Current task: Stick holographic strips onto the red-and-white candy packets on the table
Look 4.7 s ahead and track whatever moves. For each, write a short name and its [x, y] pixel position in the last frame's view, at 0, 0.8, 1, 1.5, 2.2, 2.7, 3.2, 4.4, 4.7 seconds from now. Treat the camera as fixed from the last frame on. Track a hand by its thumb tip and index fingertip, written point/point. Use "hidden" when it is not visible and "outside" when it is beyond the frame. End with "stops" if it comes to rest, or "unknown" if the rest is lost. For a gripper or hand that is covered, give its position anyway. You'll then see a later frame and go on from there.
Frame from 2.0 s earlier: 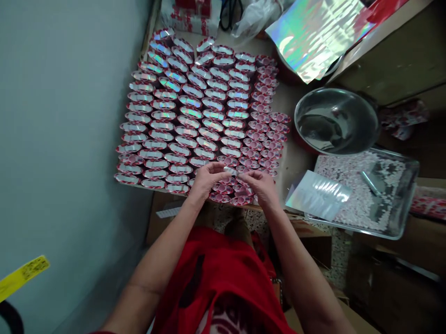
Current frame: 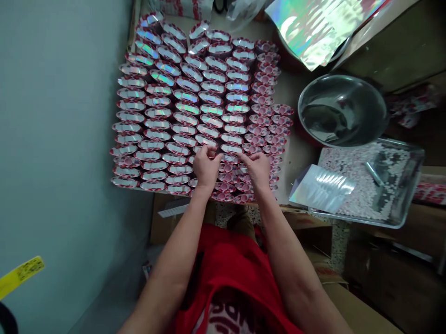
holographic sticker sheet: [323, 190] [323, 190] [323, 190] [323, 190] [323, 190] [323, 189] [321, 189] [327, 180] [327, 180]
holographic strip: hidden [226, 176] [228, 173] [227, 169] stops
holographic strip: hidden hidden hidden hidden hidden hidden hidden [337, 201] [315, 206]
left hand: [222, 156]/[218, 154] [219, 174]/[218, 179] [221, 170]/[219, 173] [220, 167]/[218, 170] [234, 160]/[224, 159] [325, 167]/[315, 169] [325, 167]/[315, 172] [315, 174]/[308, 181] [312, 198]/[298, 198]
right hand: [238, 153]/[250, 160] [236, 175]/[242, 170] [236, 171]/[244, 169] [235, 167]/[241, 166] [242, 169]/[248, 167] [328, 174]/[327, 166] [316, 186]/[314, 179] [364, 212]/[351, 209] unknown

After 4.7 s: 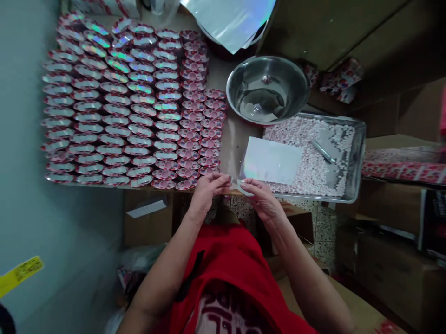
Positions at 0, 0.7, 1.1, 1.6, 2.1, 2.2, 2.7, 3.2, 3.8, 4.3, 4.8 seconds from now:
holographic strip: [236, 182] [186, 190] [168, 169] [168, 167] [168, 167] [166, 166] hidden hidden hidden [164, 163] [164, 163]
holographic strip: hidden hidden hidden hidden hidden hidden [175, 171] [185, 175] [185, 166] [166, 181] [158, 191]
left hand: [226, 173]/[224, 177] [179, 186]/[181, 186] [160, 166]/[159, 166] [159, 165]/[160, 166] [161, 163]/[151, 162] [160, 163]/[153, 162] [172, 167]/[171, 165] [179, 165]/[175, 166] [178, 165]/[172, 165] [159, 171]/[166, 178] [148, 187]/[149, 190]

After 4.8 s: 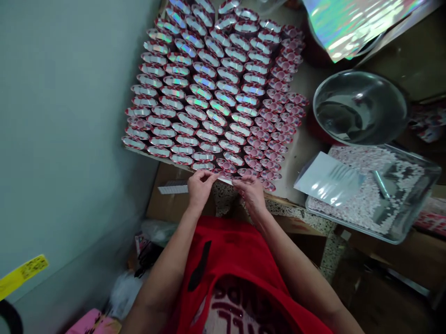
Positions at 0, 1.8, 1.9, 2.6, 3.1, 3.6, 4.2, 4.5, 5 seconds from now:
holographic sticker sheet: [330, 180] [330, 180] [330, 180] [323, 178] [321, 183] [321, 185] [326, 174] stops
holographic strip: [225, 180] [227, 164] [230, 166] hidden hidden hidden hidden hidden hidden
holographic strip: hidden hidden hidden hidden hidden hidden [363, 193] [318, 193] [259, 191]
holographic strip: hidden hidden hidden hidden hidden hidden [366, 218] [331, 216] [268, 215]
left hand: [217, 174]/[215, 177] [221, 157]/[209, 155] [227, 158]/[217, 154] [336, 166]/[323, 159] [335, 170]/[320, 164] [337, 172]/[323, 168] [329, 163]/[322, 153] [312, 184]/[297, 184] [245, 177]/[247, 186]
right hand: [233, 180]/[243, 179] [233, 166]/[239, 162] [242, 170]/[246, 168] [333, 164]/[335, 155] [333, 178]/[335, 169] [334, 179]/[331, 169] [374, 201]/[362, 202] [337, 200]/[326, 201] [268, 198]/[268, 199]

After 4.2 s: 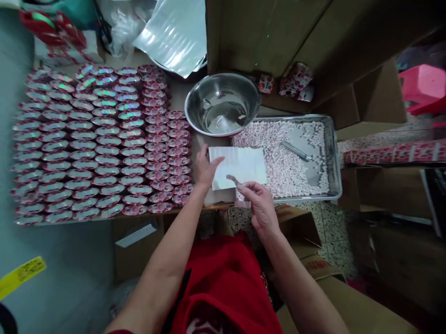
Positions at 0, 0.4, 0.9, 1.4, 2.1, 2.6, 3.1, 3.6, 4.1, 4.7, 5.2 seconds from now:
holographic strip: [233, 180] [196, 198] [135, 223] [129, 229] [136, 212] [136, 213] [136, 212] [135, 212] [135, 212] hidden hidden
holographic strip: [242, 204] [203, 219] [143, 246] [121, 254] hidden hidden hidden [135, 233] [144, 226] [156, 213] [159, 209]
left hand: [221, 159]/[214, 153] [185, 193]/[191, 193] [132, 211]/[147, 216] [130, 222]/[134, 223] [125, 213]/[126, 213] [125, 213]/[127, 213] [127, 213]/[117, 211] [122, 223]/[132, 224] [141, 226]/[144, 227] [149, 211]/[148, 214] [154, 208]/[153, 209]
right hand: [238, 185]/[241, 188] [195, 202]/[204, 203] [134, 229]/[151, 226] [113, 237]/[131, 235] [142, 209]/[149, 211] [141, 208]/[149, 210] [144, 208]/[157, 207] [136, 213]/[150, 214] [141, 223]/[160, 215] [160, 210]/[173, 204] [164, 204]/[175, 201]

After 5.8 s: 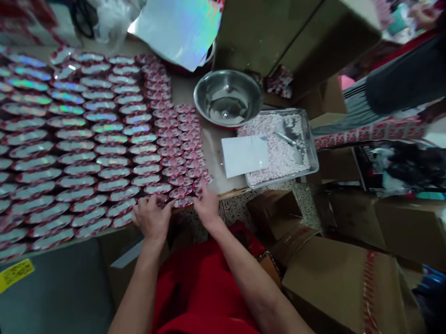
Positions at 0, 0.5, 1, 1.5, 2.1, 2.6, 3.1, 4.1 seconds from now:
holographic strip: hidden hidden hidden hidden [259, 171] [215, 197] [206, 196] [210, 192]
holographic strip: hidden hidden hidden hidden [269, 177] [227, 213] [213, 212] [213, 199]
left hand: [170, 202]/[162, 203] [251, 140]/[253, 135] [240, 141]/[240, 143] [243, 142]/[241, 146] [250, 159]/[247, 168] [209, 195]/[206, 197] [200, 191]/[198, 190] [201, 190]/[198, 192]
right hand: [195, 199]/[195, 193] [266, 158]/[265, 155] [248, 144]/[244, 137] [259, 160]/[256, 158] [269, 167]/[266, 171] [223, 193]/[223, 198] [213, 195]/[212, 200] [217, 182]/[226, 186]

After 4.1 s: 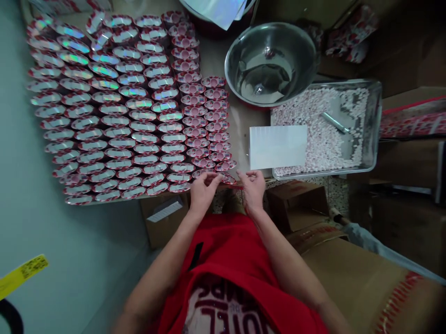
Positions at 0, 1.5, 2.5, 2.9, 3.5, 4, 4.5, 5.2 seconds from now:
holographic sticker sheet: [278, 148] [278, 148] [266, 151] [271, 155] [269, 155] [274, 148] stops
holographic strip: [232, 186] [223, 166] hidden hidden hidden hidden hidden hidden
holographic strip: hidden hidden hidden hidden hidden [290, 160] [237, 176] [203, 163]
holographic strip: hidden hidden hidden hidden hidden [311, 175] [252, 194] hidden
left hand: [222, 175]/[218, 176] [218, 166]/[215, 169] [285, 125]/[282, 130] [288, 129]/[283, 135] [285, 131]/[281, 136] [275, 144]/[272, 156] [228, 173]/[228, 176] [194, 161]/[193, 162]
right hand: [239, 169]/[248, 174] [232, 159]/[239, 154] [293, 131]/[288, 123] [296, 145]/[292, 132] [294, 153]/[291, 146] [315, 164]/[309, 167] [245, 176]/[247, 179] [210, 162]/[212, 165]

